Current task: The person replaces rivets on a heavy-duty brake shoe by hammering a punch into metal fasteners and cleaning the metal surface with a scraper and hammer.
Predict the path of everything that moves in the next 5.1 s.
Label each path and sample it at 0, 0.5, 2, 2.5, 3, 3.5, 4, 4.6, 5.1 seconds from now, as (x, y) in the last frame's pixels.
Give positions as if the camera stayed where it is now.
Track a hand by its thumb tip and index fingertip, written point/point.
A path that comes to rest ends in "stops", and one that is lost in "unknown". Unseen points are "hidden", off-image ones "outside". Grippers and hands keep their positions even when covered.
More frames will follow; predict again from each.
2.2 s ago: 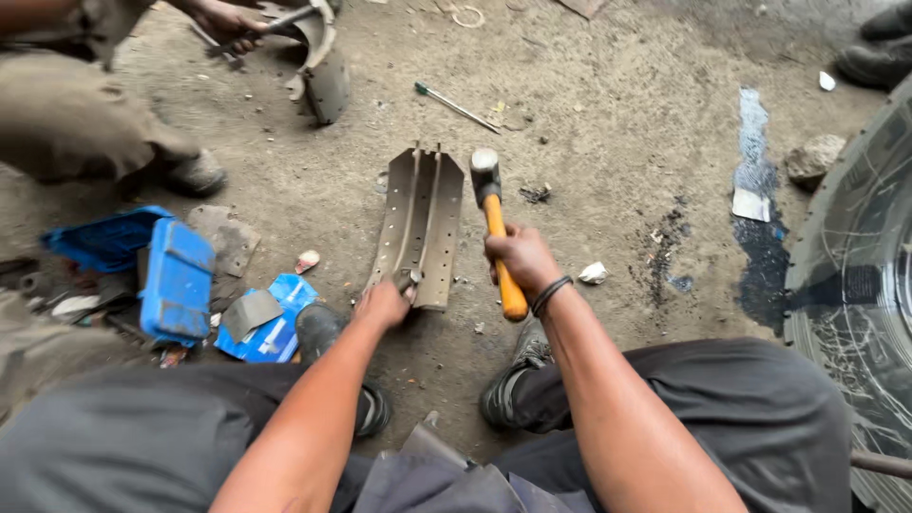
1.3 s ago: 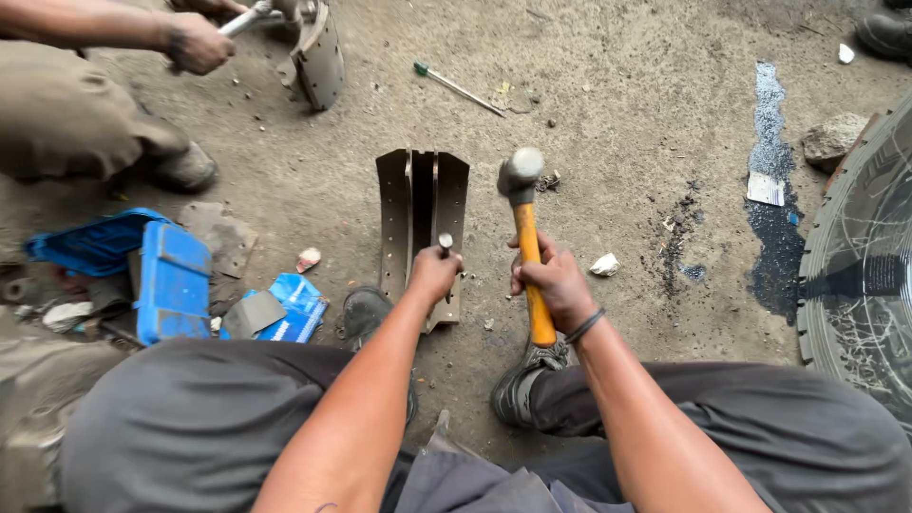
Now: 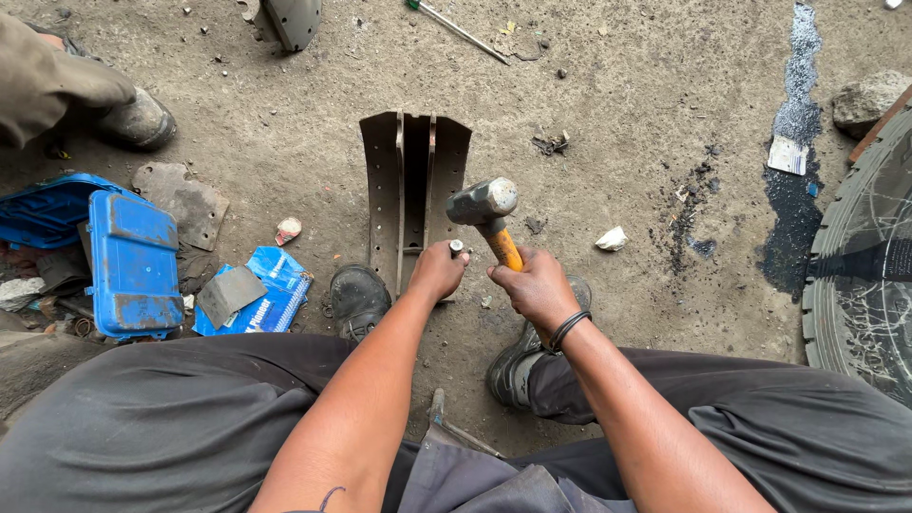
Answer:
curved metal brake shoe: (415, 204) (415, 204) (427, 224) (426, 218) (415, 206) (377, 220) (383, 244) (392, 251) (391, 243)
yellow-handled sledge hammer: (502, 245) (508, 252) (520, 287) (521, 289) (537, 292) (529, 284) (527, 289) (515, 315) (514, 316)
steel punch: (455, 255) (459, 256) (381, 164) (378, 158) (316, 150) (273, 226) (339, 329) (395, 350) (386, 232)
left hand: (467, 256)/(460, 252) (467, 262)/(460, 255) (435, 169)/(435, 101) (406, 147)/(434, 101) (347, 137)/(345, 100) (287, 236)/(274, 232) (354, 341)/(343, 338) (406, 328)/(398, 330) (400, 237)/(401, 243)
right hand: (491, 270)/(507, 276) (492, 267)/(507, 277) (529, 305)/(527, 302) (530, 309)/(529, 307) (551, 310)/(547, 302) (544, 282)/(537, 287) (534, 291)/(538, 305) (524, 324)/(537, 321) (536, 339)/(538, 331)

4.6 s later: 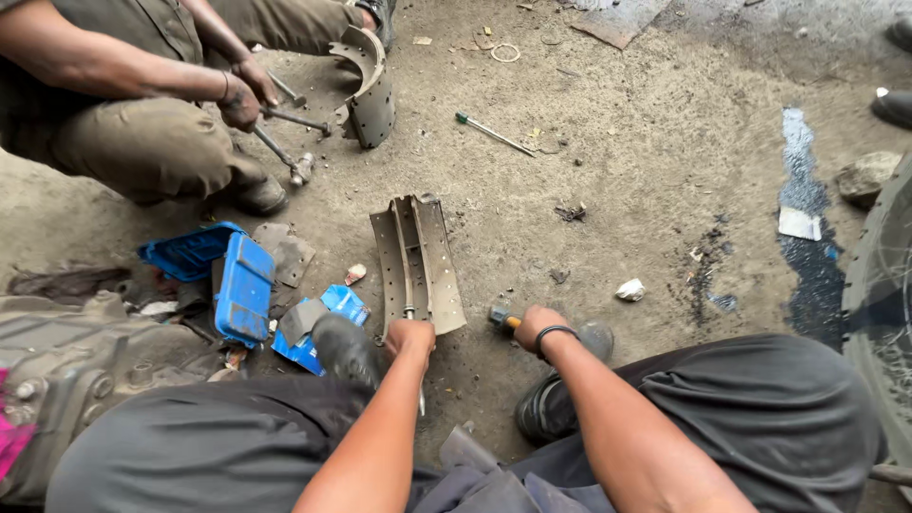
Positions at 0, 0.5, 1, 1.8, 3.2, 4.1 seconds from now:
yellow-handled sledge hammer: (514, 323) (520, 335) (518, 332) (519, 333) (491, 255) (489, 261)
steel punch: (413, 349) (415, 256) (422, 246) (432, 248) stops
left hand: (423, 330)/(418, 333) (425, 259)/(426, 266) (437, 237)/(438, 236) (444, 242)/(445, 239) (444, 249)/(440, 249) (443, 248)/(440, 248)
right hand: (521, 330)/(534, 331) (537, 354)/(541, 350) (533, 345)/(536, 344) (532, 344)/(536, 342) (487, 273)/(493, 274) (487, 281)/(493, 282)

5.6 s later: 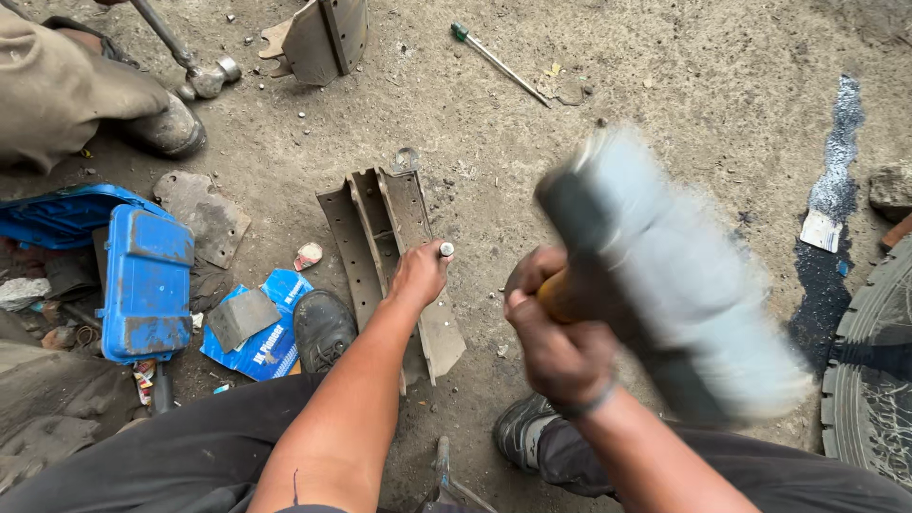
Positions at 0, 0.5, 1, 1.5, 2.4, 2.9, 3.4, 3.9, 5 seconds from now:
yellow-handled sledge hammer: (613, 285) (515, 296) (509, 301) (507, 299) (506, 301) (558, 247) (504, 312) (519, 310) (499, 306)
steel punch: (443, 256) (426, 245) (430, 254) (432, 256) (425, 255) (448, 262) (448, 270) (448, 272) (455, 284)
left hand: (449, 258)/(446, 253) (445, 245)/(437, 243) (449, 259)/(442, 257) (449, 261)/(442, 259) (449, 257)/(437, 257) (461, 265)/(451, 260) (458, 275)/(452, 265) (463, 279)/(450, 275) (464, 288)/(456, 283)
right hand: (516, 307)/(516, 287) (512, 325)/(517, 318) (507, 330)/(513, 319) (505, 329)/(510, 317) (503, 333)/(510, 311) (516, 305)/(516, 290) (501, 340)/(506, 332) (509, 336)/(514, 333) (523, 330)/(528, 325)

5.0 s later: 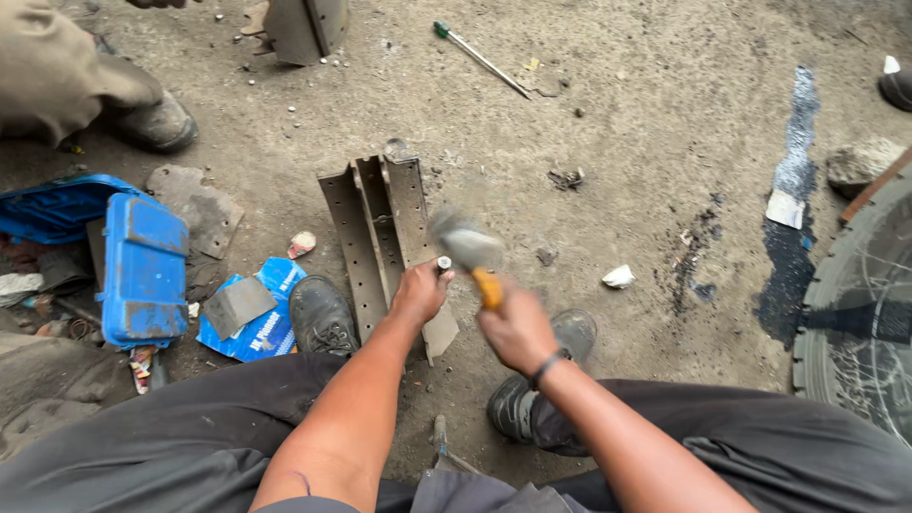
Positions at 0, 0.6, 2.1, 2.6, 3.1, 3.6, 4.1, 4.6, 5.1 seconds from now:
yellow-handled sledge hammer: (484, 282) (527, 250) (507, 293) (503, 294) (560, 200) (503, 303) (489, 311) (538, 290) (541, 284)
steel punch: (442, 271) (439, 272) (442, 268) (449, 271) (448, 283) (449, 287) (446, 288) (398, 205) (380, 237)
left hand: (451, 274)/(444, 270) (450, 272)/(443, 266) (456, 278)/(447, 274) (462, 282)/(451, 276) (457, 292)/(452, 286) (455, 293)/(450, 288) (457, 295)/(447, 291) (408, 212)/(400, 216) (413, 244)/(367, 239)
right hand: (509, 303)/(513, 299) (514, 294)/(513, 272) (501, 322)/(507, 317) (497, 323)/(503, 317) (527, 271)/(528, 254) (501, 333)/(505, 319) (491, 339)/(492, 323) (532, 307)/(537, 297) (558, 286)/(569, 284)

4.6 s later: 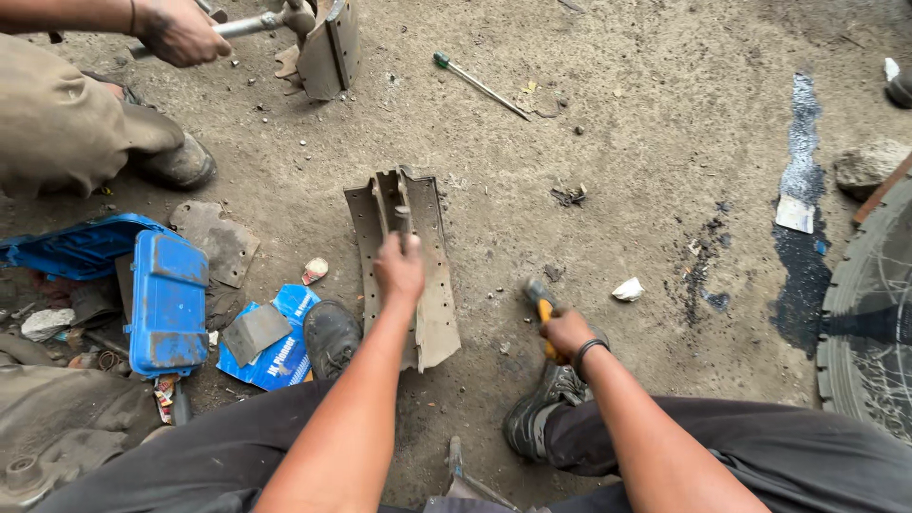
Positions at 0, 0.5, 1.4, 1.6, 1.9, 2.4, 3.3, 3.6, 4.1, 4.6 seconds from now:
curved metal brake shoe: (406, 271) (400, 274) (434, 262) (429, 263) (429, 264) (435, 268) (450, 268) stops
steel punch: (403, 235) (388, 267) (429, 320) (428, 322) (435, 324) (434, 328) (363, 249) (417, 220) (456, 280) (404, 395)
left hand: (413, 242)/(406, 246) (419, 272)/(375, 269) (423, 267)/(419, 272) (426, 268)/(423, 274) (431, 270)/(426, 282) (436, 274)/(434, 286) (383, 227)/(394, 240) (430, 206)/(439, 193) (473, 269)/(479, 270) (414, 354)/(402, 355)
right hand: (539, 329)/(544, 319) (563, 308)/(574, 306) (570, 316)/(579, 315) stops

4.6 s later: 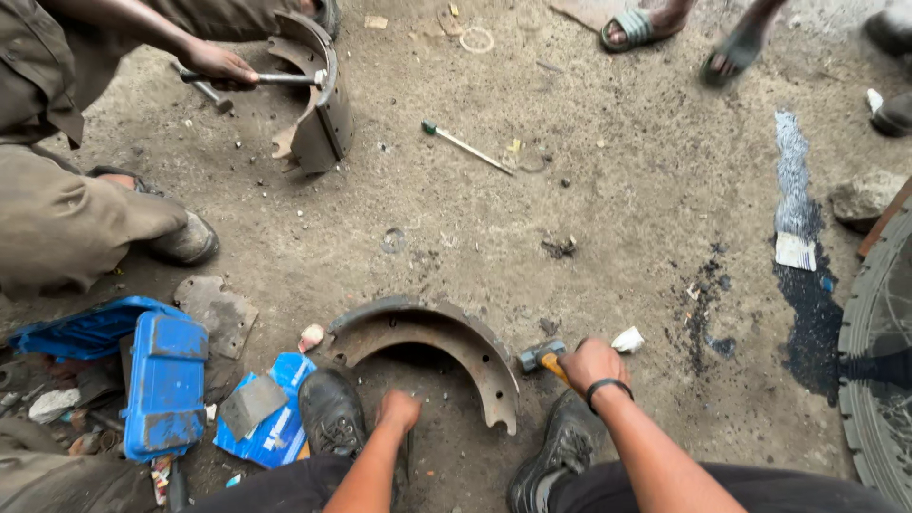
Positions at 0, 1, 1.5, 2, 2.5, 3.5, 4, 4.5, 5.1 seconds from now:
yellow-handled sledge hammer: (553, 363) (507, 312) (515, 195) (511, 209) (615, 246) (587, 412) (589, 420) (590, 418) (659, 387)
steel punch: (409, 447) hidden hidden hidden hidden hidden hidden hidden outside
green-handled screwdriver: (467, 148) (467, 148) (442, 156) (451, 160) (466, 158) (450, 280) (473, 299) (501, 301) (502, 308)
left hand: (418, 404)/(407, 404) (426, 300)/(417, 296) (435, 360)/(426, 362) (447, 290)/(429, 280) (488, 98)/(474, 113) (484, 253)/(476, 259) (510, 260)/(484, 285) (540, 274)/(523, 286) (547, 305)/(524, 302)
right hand: (565, 357)/(579, 361) (477, 253)/(486, 245) (464, 173)/(468, 165) (476, 193)/(481, 183) (621, 178)/(634, 170) (559, 418)/(567, 420) (560, 427)/(562, 428) (562, 430)/(570, 428) (630, 423)/(613, 384)

